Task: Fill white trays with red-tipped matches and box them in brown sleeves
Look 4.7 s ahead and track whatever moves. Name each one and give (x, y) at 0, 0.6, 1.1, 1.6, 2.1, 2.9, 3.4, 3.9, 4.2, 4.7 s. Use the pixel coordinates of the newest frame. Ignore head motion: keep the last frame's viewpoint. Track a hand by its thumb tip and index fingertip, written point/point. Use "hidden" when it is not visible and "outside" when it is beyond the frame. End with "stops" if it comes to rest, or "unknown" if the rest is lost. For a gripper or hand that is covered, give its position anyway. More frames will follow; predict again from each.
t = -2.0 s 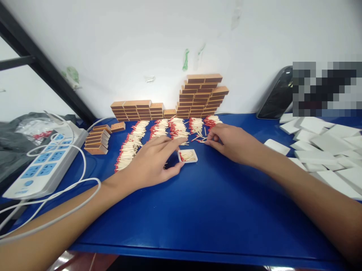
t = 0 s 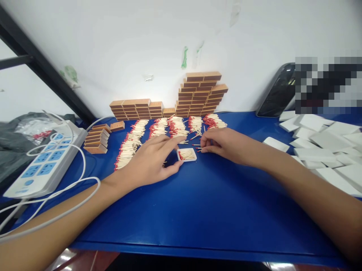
red-tipped match: (200, 148) (199, 142) (196, 142) (185, 156) hidden hidden hidden hidden hidden hidden
right hand: (202, 148)/(206, 150) (203, 141)/(204, 145) (199, 141)/(200, 148) (188, 157)/(188, 159) (196, 143)/(197, 145) (206, 137)/(210, 140) (208, 136)/(211, 139) (206, 135)/(205, 135) (206, 136)/(208, 140) (207, 137)/(211, 142)

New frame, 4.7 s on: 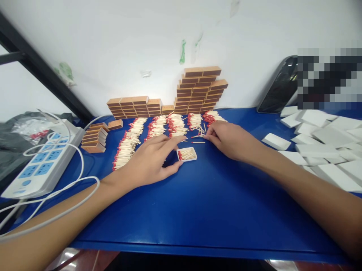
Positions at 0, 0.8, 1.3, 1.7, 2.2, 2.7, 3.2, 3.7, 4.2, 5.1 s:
red-tipped match: (197, 136) (185, 153) (185, 152) (184, 154) (184, 153) hidden hidden hidden hidden hidden
right hand: (206, 134)/(210, 139) (189, 152)/(188, 156) (190, 148)/(191, 155) (189, 152)/(190, 156) (189, 151)/(188, 155) (190, 147)/(188, 150) (203, 132)/(206, 131) (200, 132)/(209, 135) (205, 133)/(210, 135) (204, 135)/(209, 138)

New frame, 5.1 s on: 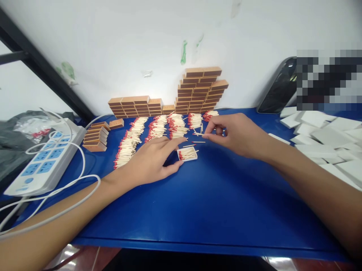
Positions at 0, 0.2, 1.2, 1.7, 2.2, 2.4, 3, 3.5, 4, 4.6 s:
red-tipped match: (199, 135) (200, 133) (190, 147) (184, 154) (185, 153) (184, 153) hidden hidden hidden hidden
left hand: (181, 160)/(187, 140) (181, 160)/(186, 139) (180, 160)/(187, 132) (179, 159)/(187, 131) (179, 160)/(187, 132) stops
right hand: (205, 135)/(209, 138) (204, 134)/(209, 137) (196, 150)/(198, 153) (188, 158)/(191, 161) (190, 153)/(193, 157) (189, 155)/(191, 158) (197, 139)/(200, 143) (211, 133)/(215, 136) (211, 132)/(214, 134) (212, 132)/(217, 136)

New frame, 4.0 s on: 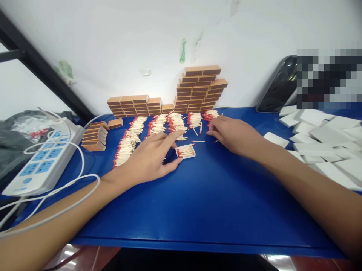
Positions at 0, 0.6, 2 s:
left hand: (178, 158)/(185, 132) (179, 158)/(185, 133) (180, 159)/(186, 141)
right hand: (210, 131)/(213, 133) (211, 131)/(216, 135) (201, 136)/(204, 139)

